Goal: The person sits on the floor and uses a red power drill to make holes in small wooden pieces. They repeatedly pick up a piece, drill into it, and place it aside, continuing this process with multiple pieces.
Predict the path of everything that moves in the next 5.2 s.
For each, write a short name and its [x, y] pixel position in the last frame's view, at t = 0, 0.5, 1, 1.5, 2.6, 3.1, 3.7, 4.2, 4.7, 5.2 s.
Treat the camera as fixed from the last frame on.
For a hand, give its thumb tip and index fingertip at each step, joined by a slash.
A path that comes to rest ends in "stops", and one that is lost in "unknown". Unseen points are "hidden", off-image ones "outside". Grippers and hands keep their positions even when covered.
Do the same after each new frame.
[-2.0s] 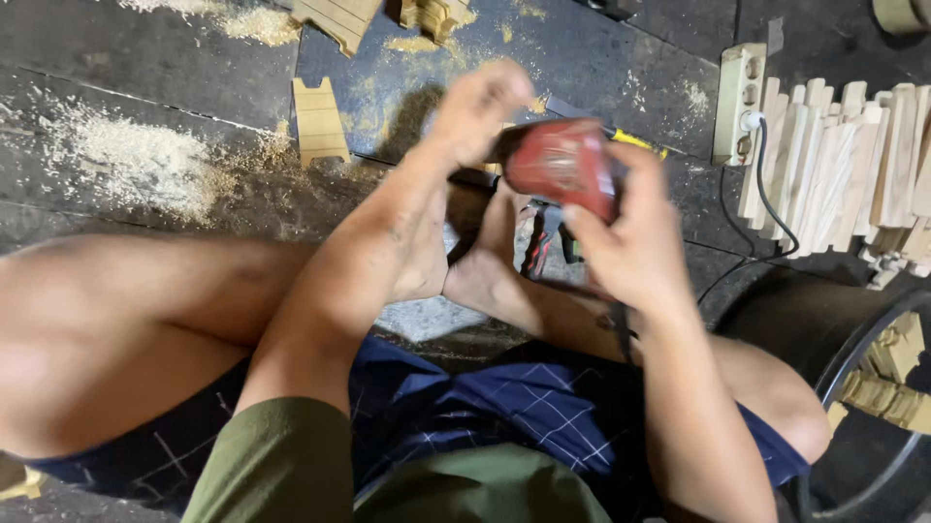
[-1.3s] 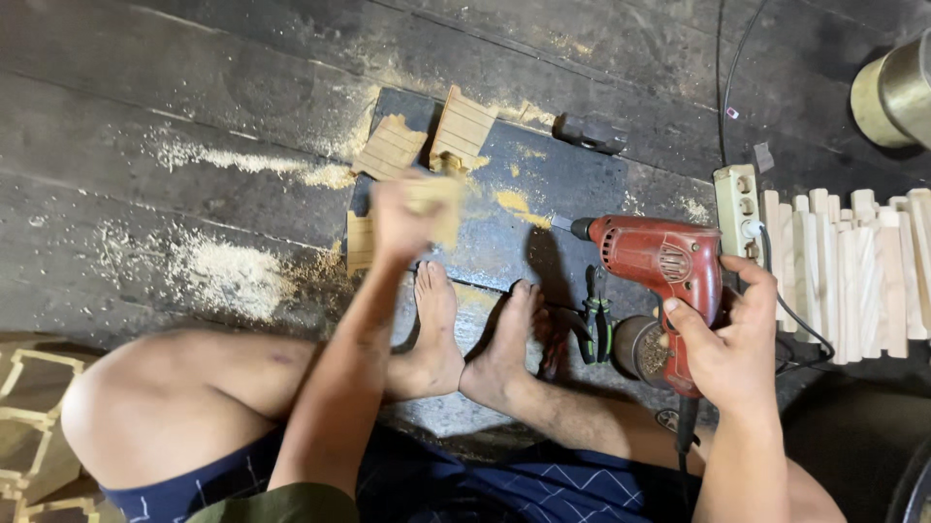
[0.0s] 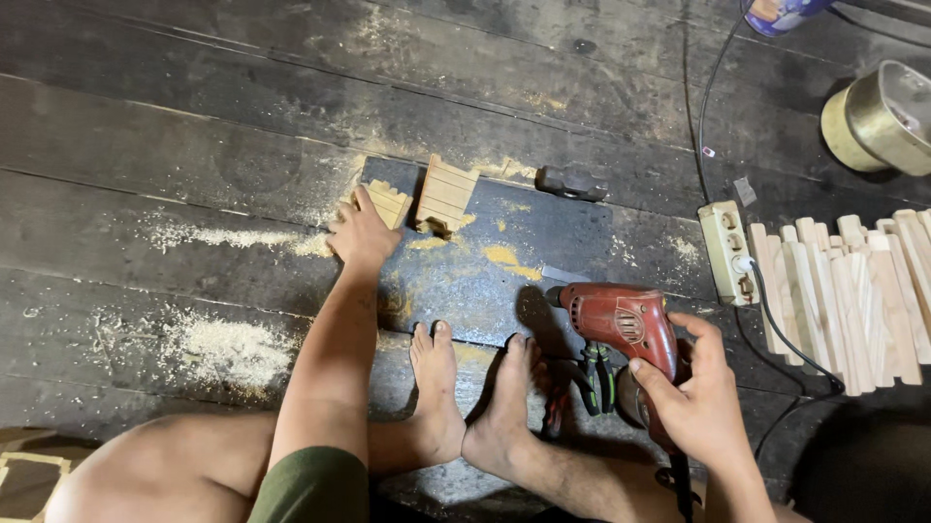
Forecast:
red power drill: [626, 325] [623, 329] [621, 323] [621, 325] [629, 327] [599, 331] [568, 332] stops
grooved wooden piece: [447, 192] [447, 192] [447, 192] [442, 186] [482, 308] [484, 314] [475, 306] stops
left hand: [404, 232]/[358, 188] [405, 233]/[376, 180] [414, 209]/[403, 147] [472, 215]/[459, 156] [476, 307]/[462, 272] [492, 307]/[475, 284] [568, 293]/[566, 304] [567, 291]/[553, 304] stops
right hand: [638, 367]/[672, 319] [636, 370]/[666, 322] [632, 365]/[663, 320] [634, 368]/[662, 323] [638, 366]/[669, 320] [614, 370]/[639, 324] [571, 362]/[588, 311] [565, 362]/[582, 314] stops

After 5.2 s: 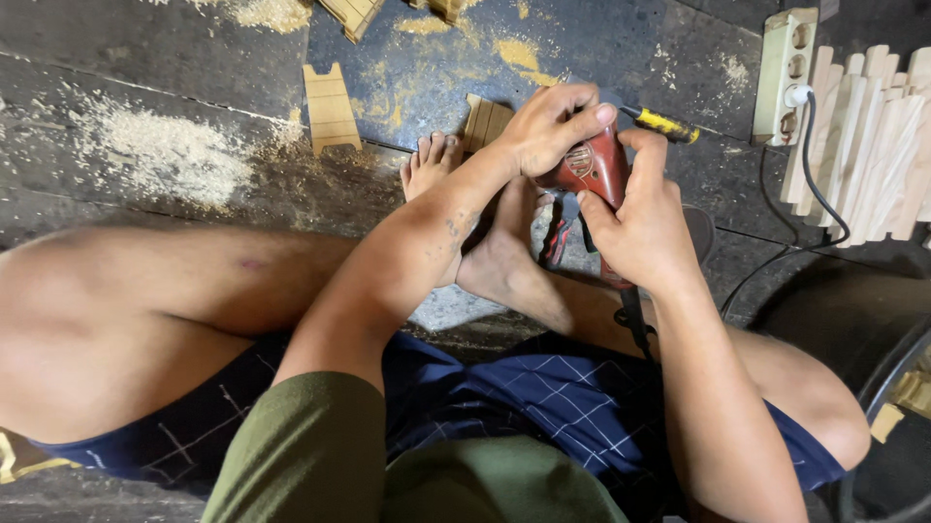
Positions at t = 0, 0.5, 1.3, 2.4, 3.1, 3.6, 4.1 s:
red power drill: [594, 164] [586, 153] [559, 152] [643, 150] [673, 147] [634, 150] [619, 157]
left hand: [610, 111]/[578, 130] [600, 94]/[571, 117] [570, 92]/[547, 117] [483, 69]/[495, 50] [492, 138]/[489, 87] [489, 128]/[463, 105] [492, 129]/[465, 104]
right hand: [591, 198]/[622, 144] [582, 188]/[616, 126] [557, 187]/[585, 128] [646, 201]/[705, 140] [672, 197]/[728, 144] [638, 199]/[685, 143] [629, 204]/[671, 148]

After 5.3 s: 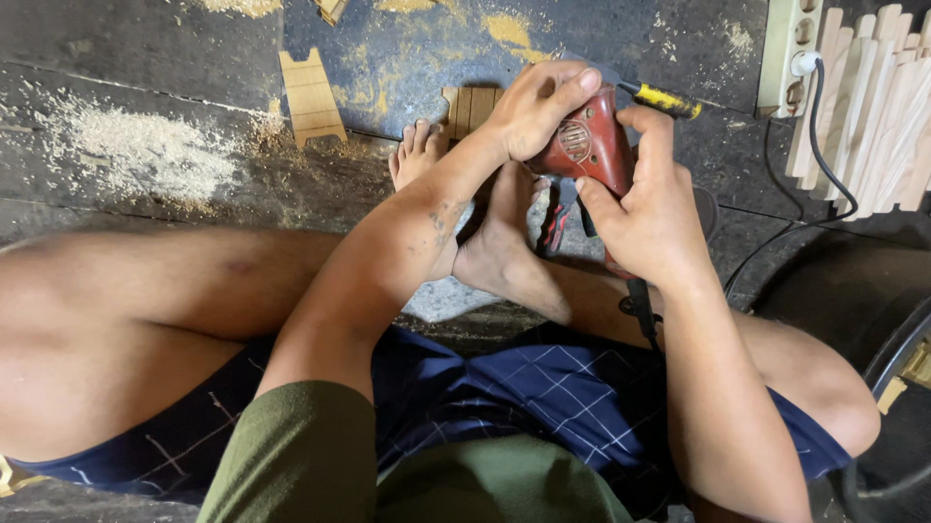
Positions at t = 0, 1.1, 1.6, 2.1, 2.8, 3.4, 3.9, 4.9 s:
red power drill: [585, 142] [578, 141] [549, 136] [542, 136] [537, 137] [686, 150] [800, 184] [744, 166]
grooved wooden piece: [474, 112] [474, 112] [474, 112] [474, 112] [474, 112] [474, 112] [495, 104] outside
left hand: [594, 75]/[578, 111] [588, 74]/[589, 106] [549, 65]/[545, 98] [544, 65]/[541, 101] [536, 69]/[534, 101] [456, 37]/[479, 44] [494, 143]/[502, 49] [295, 48]/[279, 15]
right hand: [589, 186]/[621, 121] [584, 183]/[618, 122] [556, 180]/[584, 113] [549, 180]/[574, 114] [541, 179]/[569, 116] [684, 218]/[779, 148] [779, 237]/[879, 210] [737, 222]/[819, 180]

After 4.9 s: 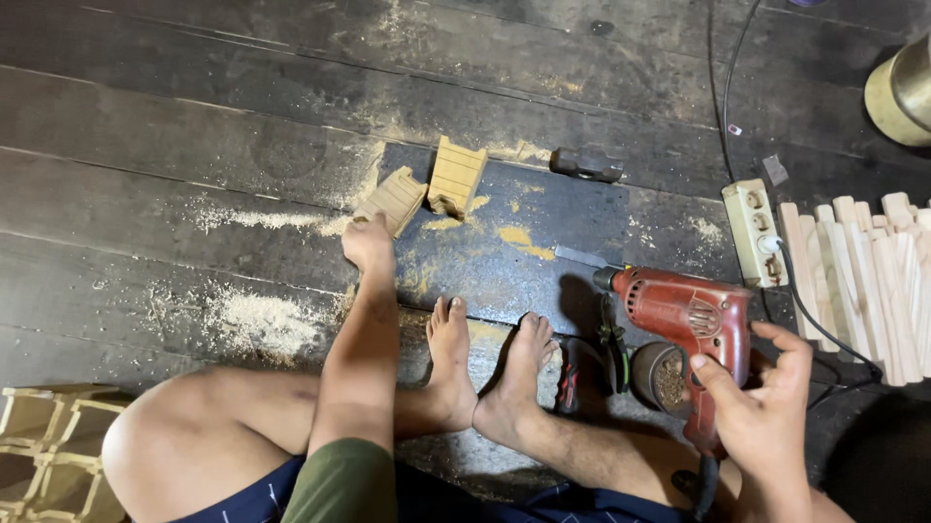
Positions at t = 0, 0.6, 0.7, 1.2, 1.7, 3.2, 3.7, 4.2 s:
red power drill: [692, 315] [681, 317] [681, 317] [673, 317] [679, 317] [573, 309] [566, 306] [564, 310]
grooved wooden piece: [457, 174] [457, 174] [457, 174] [460, 172] [508, 259] [466, 283] stops
left hand: [371, 246]/[365, 227] [418, 216]/[392, 182] [416, 215]/[397, 180] [486, 177]/[468, 129] [513, 247]/[486, 236] [585, 286]/[590, 279] [573, 272]/[561, 283] [574, 275]/[554, 284]
right hand: [700, 362]/[758, 325] [690, 361]/[741, 326] [689, 362]/[739, 327] [680, 361]/[730, 326] [681, 359]/[734, 330] [568, 339]/[591, 284] [564, 332]/[583, 285] [562, 335]/[578, 288]

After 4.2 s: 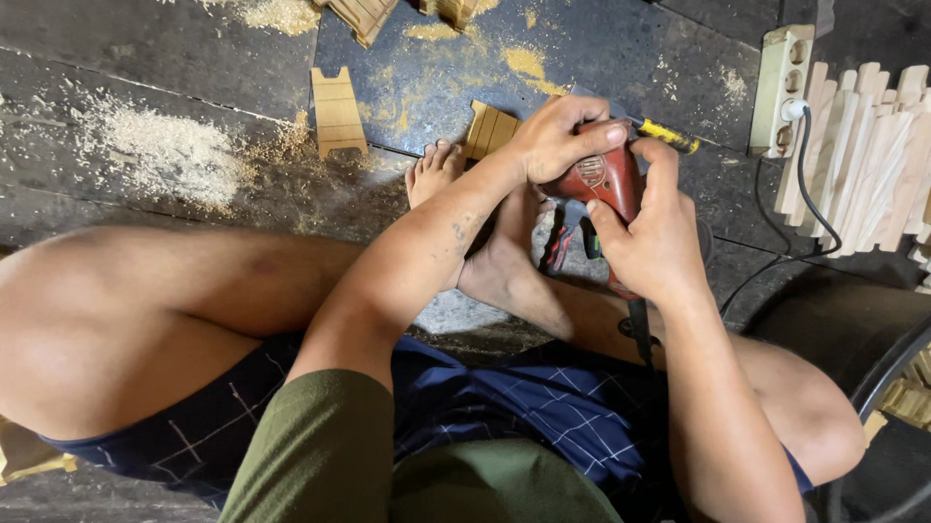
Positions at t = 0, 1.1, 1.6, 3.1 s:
red power drill: [601, 176] [599, 185] [576, 161] [564, 163]
left hand: [622, 132]/[583, 141] [621, 134]/[598, 142] [594, 112]/[559, 124] [560, 94]/[561, 107]
right hand: [600, 208]/[632, 150] [594, 208]/[634, 149] [575, 194]/[604, 136] [575, 202]/[606, 145]

